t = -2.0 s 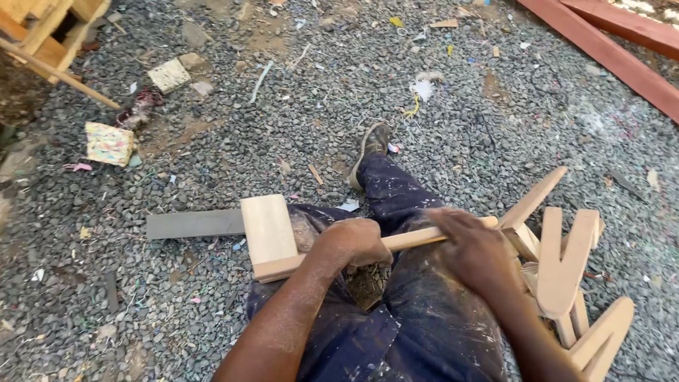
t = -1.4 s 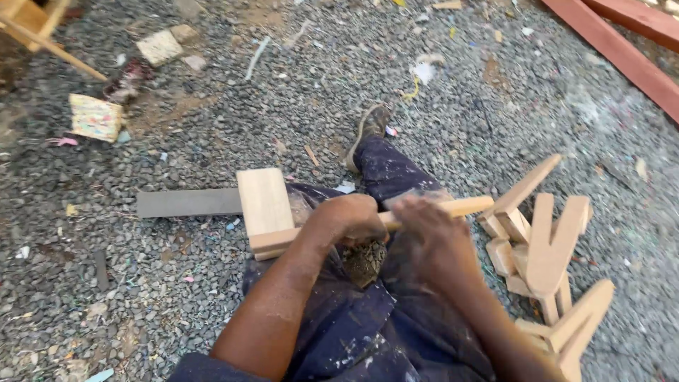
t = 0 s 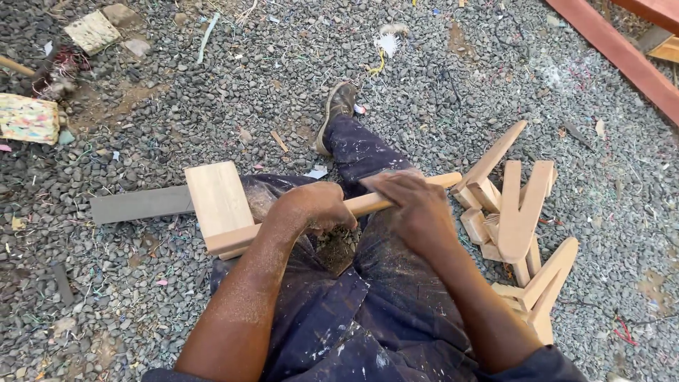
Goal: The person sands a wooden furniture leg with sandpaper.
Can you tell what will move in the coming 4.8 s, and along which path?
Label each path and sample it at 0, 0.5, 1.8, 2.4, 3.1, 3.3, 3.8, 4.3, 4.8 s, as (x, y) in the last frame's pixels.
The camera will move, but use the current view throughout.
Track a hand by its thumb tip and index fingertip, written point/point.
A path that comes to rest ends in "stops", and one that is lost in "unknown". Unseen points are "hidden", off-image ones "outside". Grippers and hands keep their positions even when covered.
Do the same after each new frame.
wooden furniture leg with block end: (302, 219) (304, 215) (312, 209) (312, 208) (317, 210) (314, 209) (311, 211) (307, 213) (305, 213)
folded dark sandpaper piece: (382, 184) (454, 174) (359, 198) (352, 204) (425, 179) (385, 185) (406, 182) (351, 201) (340, 211)
left hand: (350, 227)/(328, 233) (372, 205)/(339, 219) (335, 189)/(324, 196) (334, 134)/(337, 169) (345, 131)/(344, 171) (345, 132)/(342, 168) (340, 132)/(340, 168) (340, 135)/(341, 172) (336, 127)/(340, 170)
right hand: (402, 204)/(371, 185) (446, 192)/(453, 157) (330, 226)/(353, 194) (319, 238)/(346, 188) (408, 200)/(442, 150) (397, 212)/(382, 158) (403, 212)/(398, 158) (335, 230)/(340, 174) (324, 241)/(323, 185)

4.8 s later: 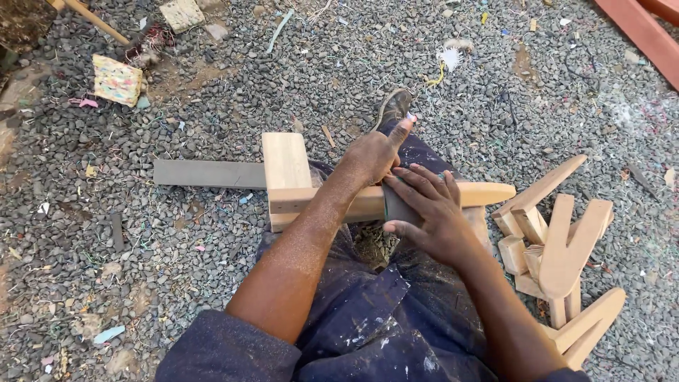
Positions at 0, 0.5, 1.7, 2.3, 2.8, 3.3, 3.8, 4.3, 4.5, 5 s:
folded dark sandpaper piece: (399, 204) (410, 202) (447, 197) (489, 192) (484, 193) (394, 196) (398, 185) hidden hidden hidden
left hand: (410, 122)/(401, 166) (406, 129)/(394, 169) (407, 133)/(393, 168) (412, 128)/(397, 172) (413, 114)/(401, 166) (403, 113)/(401, 162) (398, 97)/(397, 136) (390, 99)/(392, 132) stops
right hand: (380, 229)/(386, 176) (391, 224)/(399, 174) (429, 218)/(434, 175) (461, 208)/(489, 167) (461, 197)/(490, 157) (374, 208)/(387, 161) (384, 190)/(400, 154) (482, 162)/(490, 164) (433, 164)/(435, 166) (467, 175)/(466, 175)

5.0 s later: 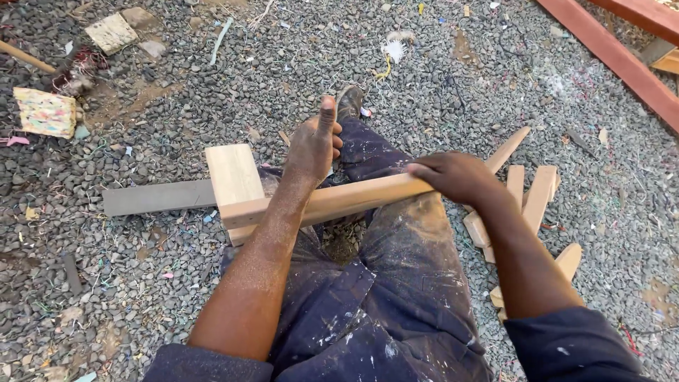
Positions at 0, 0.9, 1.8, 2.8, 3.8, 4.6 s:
wooden furniture leg with block end: (325, 203) (321, 205) (324, 206) (299, 209) (311, 210) (313, 206)
folded dark sandpaper piece: hidden (414, 178) (422, 176) (329, 205) (425, 171) (433, 172)
left hand: (332, 105)/(343, 135) (329, 104)/(343, 136) (361, 167)/(367, 179) (318, 125)/(328, 160) (321, 117)/(332, 141) (337, 122)/(342, 150)
right hand: (415, 167)/(416, 166) (410, 197)/(406, 170) (413, 193)/(416, 160) (319, 240)/(324, 178) (434, 169)/(434, 175) (439, 178)/(431, 165)

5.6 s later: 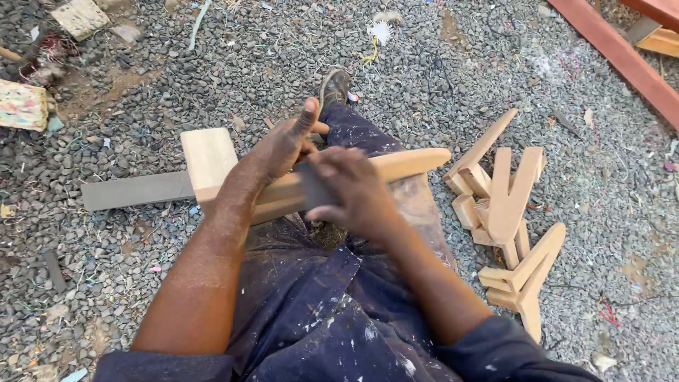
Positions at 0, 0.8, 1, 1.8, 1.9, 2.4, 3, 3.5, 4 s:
wooden furniture leg with block end: (286, 191) (290, 190) (298, 189) (300, 186) (300, 187) (300, 185) (291, 180) stops
folded dark sandpaper piece: (317, 188) (326, 178) (433, 138) (410, 149) (356, 171) (433, 141) (349, 166) (337, 175) (391, 160)
left hand: (310, 102)/(331, 133) (304, 102)/(324, 135) (315, 101)/(330, 136) (318, 107)/(328, 139) (313, 101)/(329, 142) (326, 112)/(329, 145) (310, 178)/(294, 179) (304, 172)/(301, 179) (321, 184)/(306, 187)
right hand: (306, 224)/(310, 161) (316, 207)/(323, 154) (422, 139)/(438, 125) (396, 161)/(408, 135) (342, 194)/(355, 147) (416, 148)/(435, 128) (334, 191)/(345, 136) (319, 204)/(334, 137) (374, 186)/(396, 131)

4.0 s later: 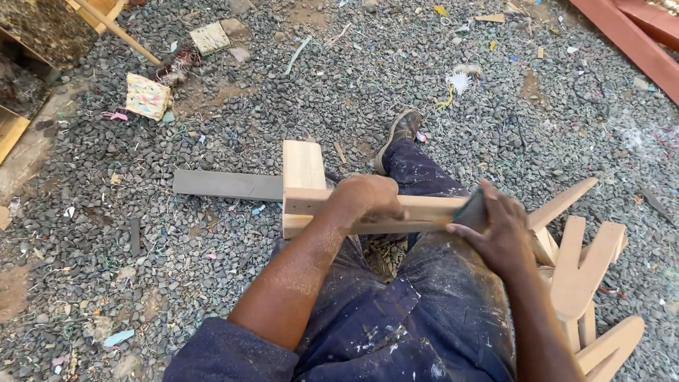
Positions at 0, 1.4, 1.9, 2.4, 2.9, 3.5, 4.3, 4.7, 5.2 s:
folded dark sandpaper piece: (471, 210) (508, 200) (513, 197) (464, 192) (460, 193) (506, 198) hidden hidden (480, 207)
left hand: (399, 219)/(381, 217) (409, 210)/(403, 214) (411, 221)/(401, 218) (409, 211)/(403, 218) (408, 211)/(402, 216) (411, 211)/(406, 217) (410, 208)/(405, 218) (416, 213)/(406, 219) (415, 214)/(405, 221)
right hand: (449, 232)/(482, 184) (494, 194)/(501, 194) (510, 185)/(503, 199) (454, 184)/(459, 183) (452, 178)/(462, 178) (495, 193)/(496, 197) (467, 180)/(479, 186) (494, 185)/(496, 193) (472, 190)/(505, 195)

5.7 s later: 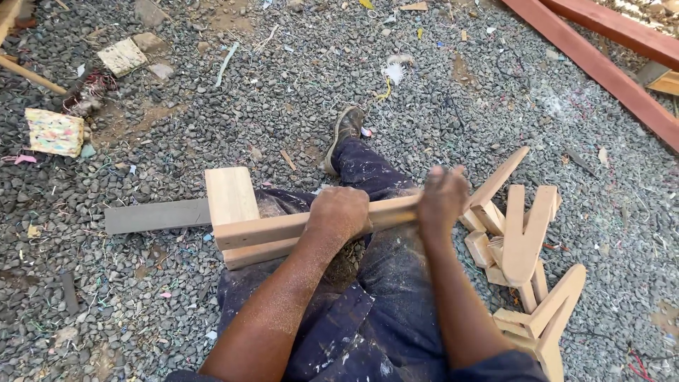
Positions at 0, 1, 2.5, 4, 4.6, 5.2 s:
folded dark sandpaper piece: hidden hidden (437, 196) (444, 194) (444, 194) (487, 203)
left hand: (358, 210)/(351, 217) (361, 211)/(350, 219) (370, 223)/(350, 220) (363, 167)/(356, 188) (359, 175)/(359, 188) (375, 210)/(372, 212)
right hand: (438, 167)/(443, 174) (389, 177)/(383, 170) (438, 200)/(437, 190) (456, 211)/(445, 190) (446, 216)/(438, 189) (490, 210)/(495, 193)

